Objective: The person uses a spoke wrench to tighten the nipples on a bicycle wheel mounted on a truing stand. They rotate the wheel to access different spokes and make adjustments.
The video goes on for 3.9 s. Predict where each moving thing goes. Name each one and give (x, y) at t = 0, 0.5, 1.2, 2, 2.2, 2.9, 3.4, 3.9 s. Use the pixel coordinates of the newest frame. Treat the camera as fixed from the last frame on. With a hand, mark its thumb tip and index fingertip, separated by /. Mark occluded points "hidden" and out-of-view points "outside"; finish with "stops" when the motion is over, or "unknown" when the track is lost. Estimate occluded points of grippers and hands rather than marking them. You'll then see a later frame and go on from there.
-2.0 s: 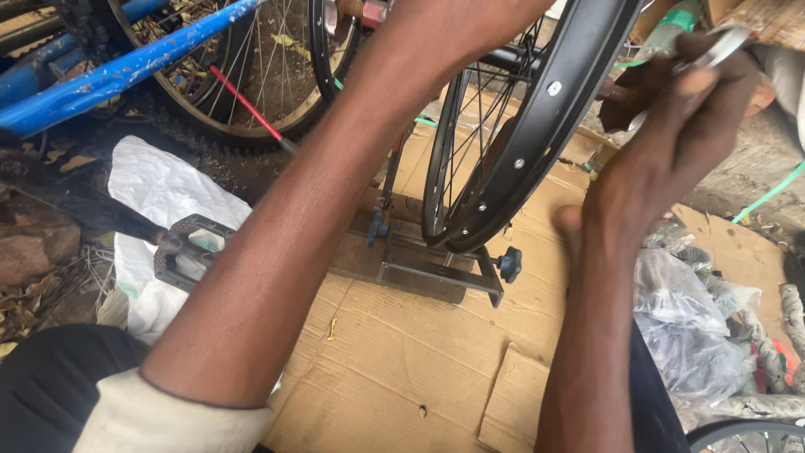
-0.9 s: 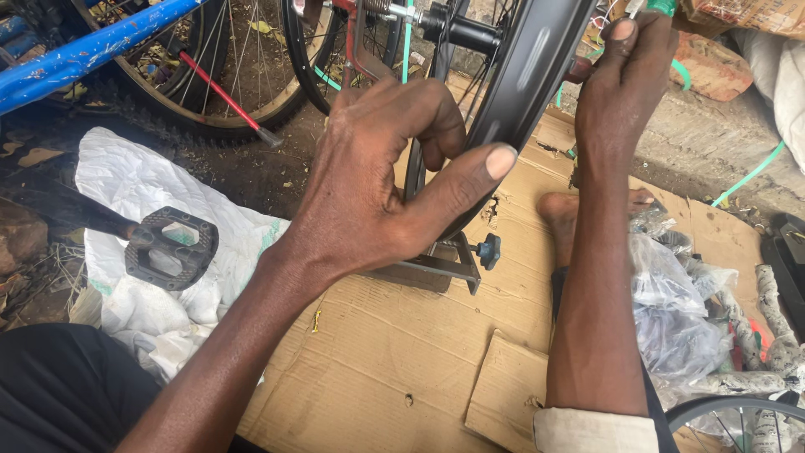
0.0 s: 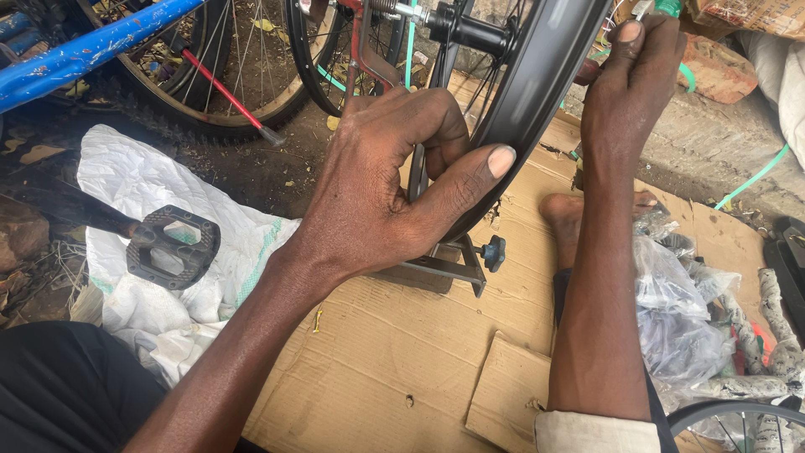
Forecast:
round silver spoke wrench: (640, 10) (640, 11) (638, 12) (634, 14) (635, 12) (637, 13) (633, 14) (542, 149)
left hand: (503, 167)/(450, 180) (488, 184)/(445, 203) (475, 171)/(443, 176) (485, 177)/(488, 119) (485, 177)/(489, 123) (453, 210)/(453, 188) (440, 238)/(442, 197) (454, 207)/(463, 181)
right hand: (635, 31)/(619, 34) (637, 30)/(621, 32) (637, 31)/(625, 28) (635, 30)/(620, 36) (635, 28)/(623, 35) (633, 33)/(620, 40) (627, 34)/(616, 49) (536, 167)/(574, 139)

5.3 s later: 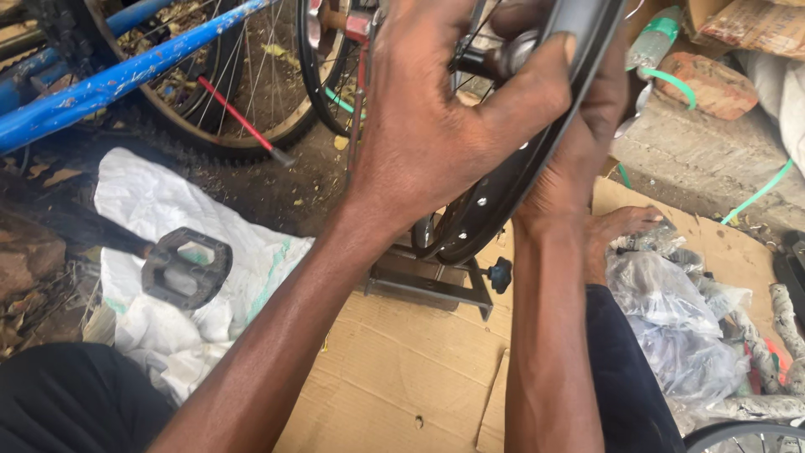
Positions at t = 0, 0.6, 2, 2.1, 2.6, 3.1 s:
round silver spoke wrench: (518, 53) (530, 35) (515, 75) (517, 78) (519, 61) hidden
left hand: (550, 68)/(531, 13) (500, 25)/(543, 30) (547, 80)/outside (537, 85)/outside (495, 48)/(537, 57) (486, 175)/(476, 117)
right hand: (552, 56)/(578, 17) (535, 45)/(556, 40) (543, 75)/(551, 40) (532, 84)/(551, 40) (523, 89)/(542, 63) (538, 81)/(566, 73)

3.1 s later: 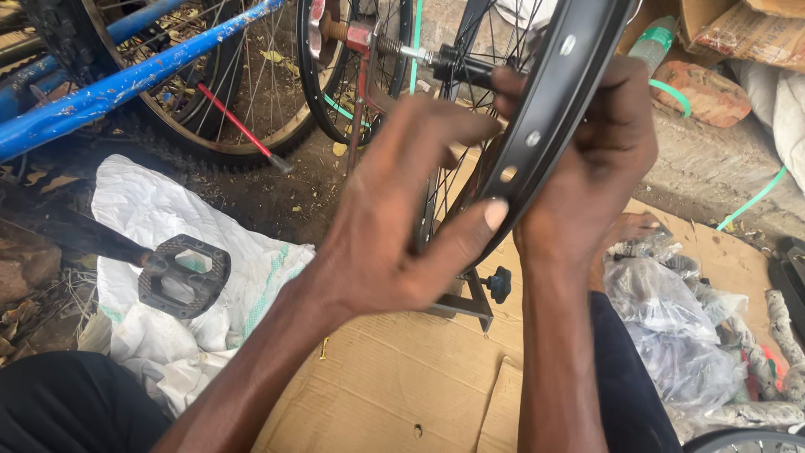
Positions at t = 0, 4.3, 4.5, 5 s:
black spoked bicycle wheel: (522, 120) hidden (513, 133) (514, 136)
round silver spoke wrench: hidden (673, 88) (659, 47) (621, 53)
right hand: (536, 91)/(564, 84) (639, 94)/(628, 98) (640, 57)/(642, 63) (606, 68)/(615, 81)

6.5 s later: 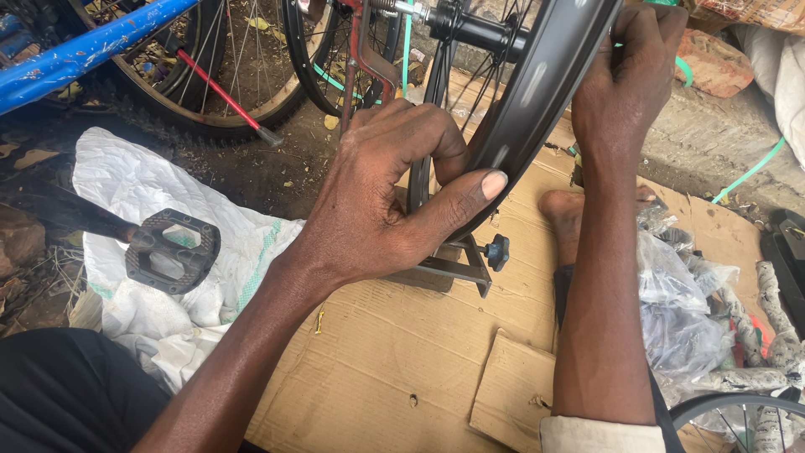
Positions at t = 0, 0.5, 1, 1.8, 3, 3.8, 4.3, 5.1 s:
black spoked bicycle wheel: (511, 98) (511, 98) (511, 97) (515, 95) (517, 86) (523, 85) (523, 83) (517, 87)
round silver spoke wrench: hidden hidden hidden hidden (515, 178) (490, 60) (501, 63) (523, 21)
left hand: (491, 189)/(451, 193) (491, 192)/(450, 196) (481, 201)/(447, 213) (482, 196)/(467, 204) (464, 187)/(459, 174) (525, 93)/outside (525, 75)/outside (490, 41)/(500, 13)
right hand: (602, 38)/(605, 49) (597, 39)/(603, 55) (602, 33)/(608, 53) (603, 40)/(607, 50) (481, 190)/(521, 146) (516, 89)/(508, 92) (527, 59)/(542, 34) (507, 52)/(555, 56)

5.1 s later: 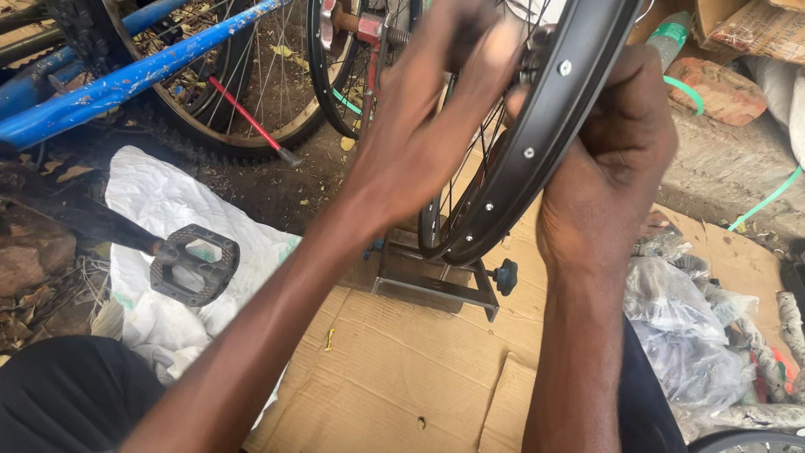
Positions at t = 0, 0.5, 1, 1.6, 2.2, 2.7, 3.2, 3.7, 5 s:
black spoked bicycle wheel: (528, 120) (531, 119) (530, 125) (535, 120) (526, 116) (532, 118) (532, 122) (534, 123) (518, 133)
round silver spoke wrench: (533, 60) (533, 52) (532, 45) (532, 51) (554, 6) (531, 53) (538, 39) hidden (629, 69)
left hand: (503, 80)/(512, 51) (519, 155)/(514, 84) (586, 50)/(569, 15) (585, 25)/(570, 6) (524, 16)/(576, 37) (560, 78)/(548, 5) (554, 70)/(554, 22) (561, 64)/(554, 46) (476, 186)/(446, 199)
right hand: (518, 87)/(564, 92) (565, 94)/(623, 59) (539, 82)/(554, 67) (539, 66)/(580, 27) (538, 84)/(558, 80) (541, 77)/(567, 56) (555, 60)/(579, 11) (566, 48)/(570, 42) (599, 84)/(615, 103)

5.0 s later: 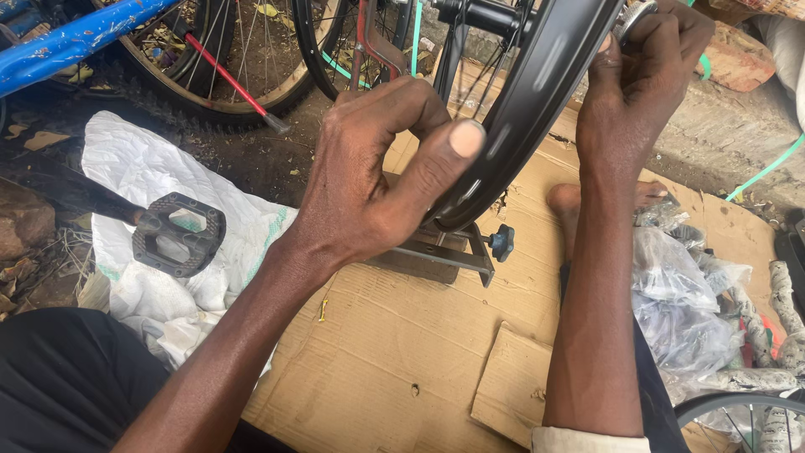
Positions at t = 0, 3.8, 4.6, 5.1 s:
black spoked bicycle wheel: (516, 86) hidden (537, 83) (535, 73)
round silver spoke wrench: (636, 21) outside (671, 1) (664, 3)
right hand: (603, 39)/(620, 60) outside outside/(636, 5) (638, 0)/(636, 15)

